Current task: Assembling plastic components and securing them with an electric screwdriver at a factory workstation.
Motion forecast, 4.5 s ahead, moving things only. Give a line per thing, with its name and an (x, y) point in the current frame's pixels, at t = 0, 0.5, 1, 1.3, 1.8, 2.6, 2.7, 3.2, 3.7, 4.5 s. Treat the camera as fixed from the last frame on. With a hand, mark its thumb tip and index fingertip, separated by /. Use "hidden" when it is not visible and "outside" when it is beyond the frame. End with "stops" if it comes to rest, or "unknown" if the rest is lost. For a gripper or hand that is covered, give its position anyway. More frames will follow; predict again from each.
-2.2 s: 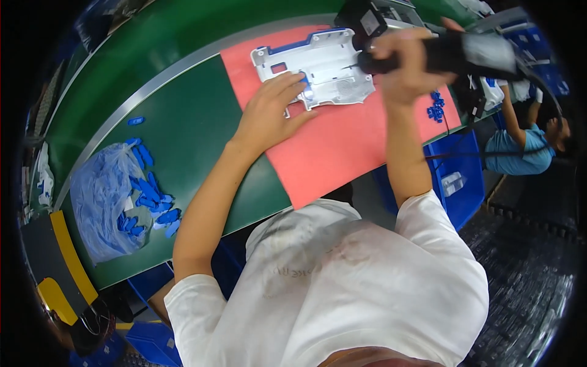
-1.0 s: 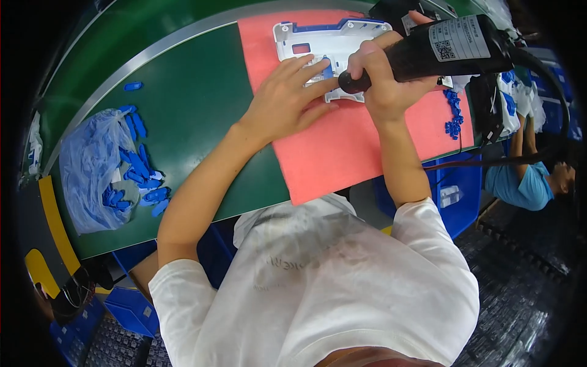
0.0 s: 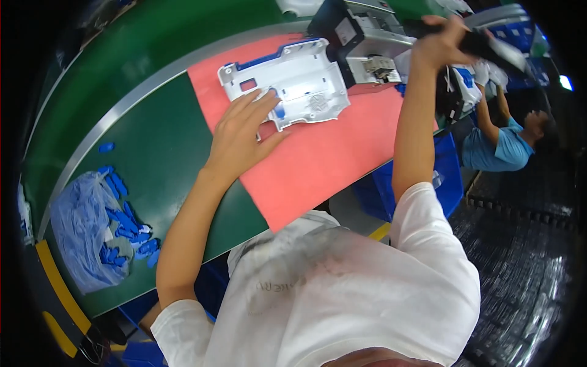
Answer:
black electric screwdriver: (468, 42) (468, 73) (392, 64) (359, 63) (350, 75) (460, 118) (449, 114) (407, 48) stops
white and blue plastic housing: (286, 84) (285, 83) (283, 81) (283, 79) (284, 78) (267, 70) (220, 62) (118, 52) (89, 77) (89, 77)
white and blue plastic housing: (301, 6) (301, 6) (301, 6) (301, 6) (301, 6) (301, 6) (301, 6) (301, 6) (231, 7) (247, 80)
left hand: (283, 132)/(277, 100) (282, 130)/(277, 100) (285, 131)/(281, 100) (287, 131)/(286, 110) (285, 132)/(281, 112) (237, 108)/(225, 103) (169, 73)/(182, 87) (137, 57)/(120, 59) (209, 26)/outside (237, 129)/(148, 70)
right hand: (453, 22)/(477, 30) (440, 51)/(474, 44) (340, 62)/(388, 17) (305, 70)/(339, 22) (291, 85)/(322, 41) (446, 100)/(471, 58) (425, 100)/(447, 62) (355, 106)/(373, 84) (402, 121)/(411, 110) (397, 117)/(396, 108)

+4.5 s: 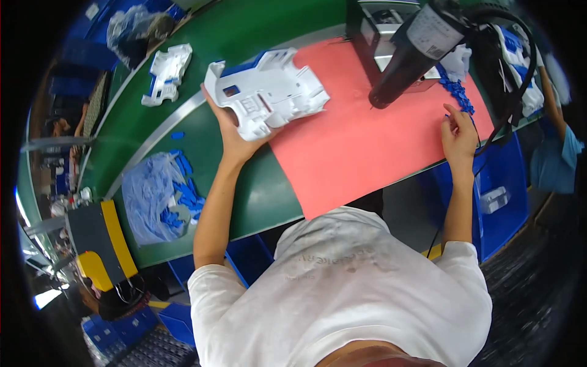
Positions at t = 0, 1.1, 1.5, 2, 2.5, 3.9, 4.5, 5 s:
black electric screwdriver: (417, 50) (417, 50) (417, 50) (417, 50) (417, 50) (474, 44) (314, 27) (309, 33)
white and blue plastic housing: (266, 92) (285, 101) (285, 101) (293, 97) (296, 95) (309, 90) (299, 95) (296, 97)
oblong blue plastic piece: (177, 136) (183, 132) (206, 110) (295, 113) (294, 116) (298, 110) (294, 107) (291, 108)
small blue plastic button: (448, 117) (302, 110) (295, 113) hidden hidden hidden hidden hidden
left hand: (280, 129)/(204, 83) (178, 138)/(178, 127) (209, 123)/(212, 111) (280, 128)/(278, 110) (303, 145)/(299, 123) (304, 133)/(303, 114) stops
right hand: (446, 119)/(444, 110) (301, 106)/(300, 101) (293, 95)/(288, 81) (295, 110)/(291, 98) (323, 99)/(333, 83) (433, 31)/(453, 19) (280, 43)/(285, 48) (278, 49)/(283, 52)

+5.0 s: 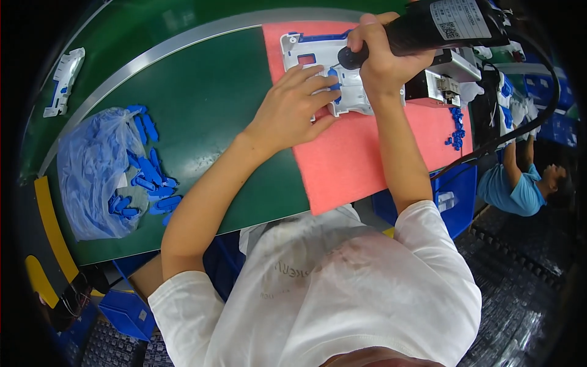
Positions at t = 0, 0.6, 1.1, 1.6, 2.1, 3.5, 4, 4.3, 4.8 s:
black electric screwdriver: (422, 29) (409, 26) (520, 125) (509, 119) (444, 67) (523, 139) (503, 103) (470, 80) (420, 45)
white and blue plastic housing: (332, 72) (332, 72) (349, 70) (351, 70) (332, 69) (348, 71) (342, 70) (340, 68) (331, 68)
oblong blue plastic piece: (334, 84) (334, 83) (329, 85) (331, 85) (333, 85) (327, 82) (321, 82) (333, 86) (333, 88)
left hand: (327, 115)/(335, 94) (327, 113)/(334, 94) (321, 114)/(330, 92) (323, 113)/(332, 91) (326, 114)/(332, 94) (326, 113)/(333, 91) (322, 113)/(328, 90) (326, 113)/(335, 75) (328, 114)/(331, 79)
right hand: (365, 18)/(372, 25) (351, 18)/outside (513, 98)/(534, 107) (494, 96)/(511, 89) (397, 40)/(403, 47) (517, 111)/(514, 114) (488, 89)/(505, 85) (432, 58)/(443, 57) (363, 40)/(360, 49)

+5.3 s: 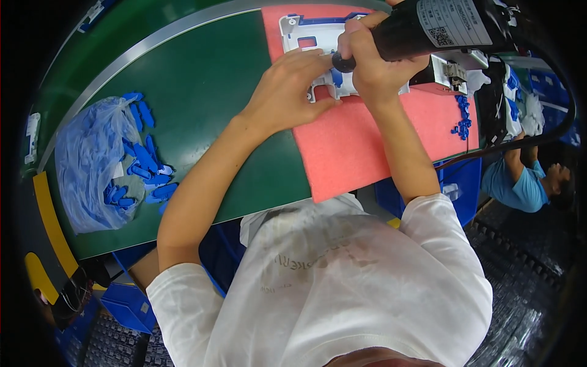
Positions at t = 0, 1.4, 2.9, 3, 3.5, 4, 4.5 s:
black electric screwdriver: (417, 29) (358, 55) (397, 41) (394, 32) (522, 104) (500, 100) (442, 51)
white and blue plastic housing: (330, 50) (352, 69) (339, 47) (337, 43) (325, 47) (332, 46) (332, 50)
oblong blue plastic piece: (337, 75) (340, 72) (340, 67) (338, 65) (329, 66) (332, 66) (335, 63)
left hand: (330, 100)/(332, 64) (337, 95)/(342, 59) (335, 91)/(330, 54) (333, 91)/(328, 55) (322, 97)/(324, 68) (329, 97)/(333, 67) (331, 98)/(343, 78)
right hand: (354, 21)/(363, 30) (355, 18)/outside (353, 21)/(370, 19) (365, 12)/(380, 15) (509, 78)/(520, 87) (478, 76)/(481, 79) (381, 38)/(383, 48)

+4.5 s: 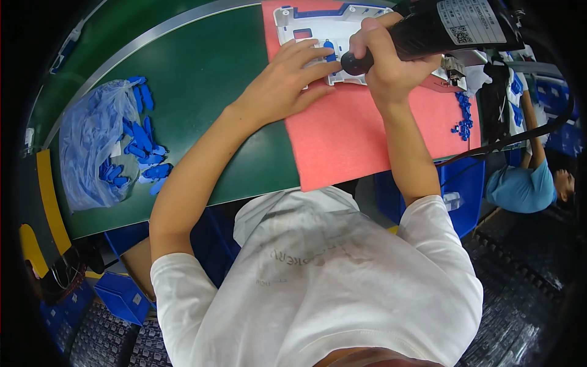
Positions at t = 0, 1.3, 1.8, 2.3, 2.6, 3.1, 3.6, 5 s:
black electric screwdriver: (431, 32) (504, 85) (450, 46) (477, 45) stops
white and blue plastic housing: (330, 44) hidden outside hidden hidden hidden hidden hidden
white and blue plastic housing: outside outside outside outside outside (345, 45) (307, 50) (307, 50)
small blue plastic button: hidden hidden hidden hidden (453, 128) (452, 126) (309, 66) (307, 71)
left hand: (325, 87)/(337, 67) (235, 5)/(238, 10) (162, 12)/(148, 9) outside unknown
right hand: (368, 21)/(370, 31) (498, 67)/(515, 49) (394, 49)/(414, 34) (455, 113)/(462, 106) (449, 129)/(454, 123) (450, 128)/(448, 121) (320, 64)/(310, 61) (312, 64)/(301, 63)

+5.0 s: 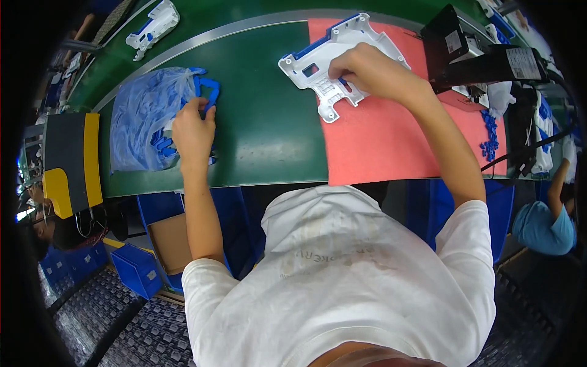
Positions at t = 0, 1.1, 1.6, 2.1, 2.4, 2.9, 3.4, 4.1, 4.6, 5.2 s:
black electric screwdriver: (491, 66) (491, 66) (491, 66) (491, 66) (482, 50) (547, 115) (528, 102) (448, 31) (444, 31) (550, 131)
white and blue plastic housing: (341, 62) (341, 62) (346, 75) (358, 78) (354, 76) (383, 66) (384, 67) (377, 71) (375, 72) (390, 70)
oblong blue plastic piece: (204, 108) (352, 83) (349, 94) (351, 96) (347, 94) (372, 81) (375, 81) stops
small blue plastic button: (344, 83) (357, 102) hidden hidden hidden hidden hidden hidden hidden hidden
left hand: (211, 108)/(204, 104) (351, 100)/(343, 80) (342, 137)/(347, 100) (348, 135)/(353, 101) (348, 131)/(350, 101) (359, 107)/(372, 87) (365, 105)/(380, 86) stops
right hand: (348, 77)/(339, 75) (360, 77)/(354, 62) (348, 87)/(344, 78) (461, 64)/(490, 69) (454, 48)/(482, 37) (541, 89)/(558, 93) (511, 68)/(531, 67) (403, 14)/outside (390, 17)/(417, 1) (541, 94)/(541, 97)

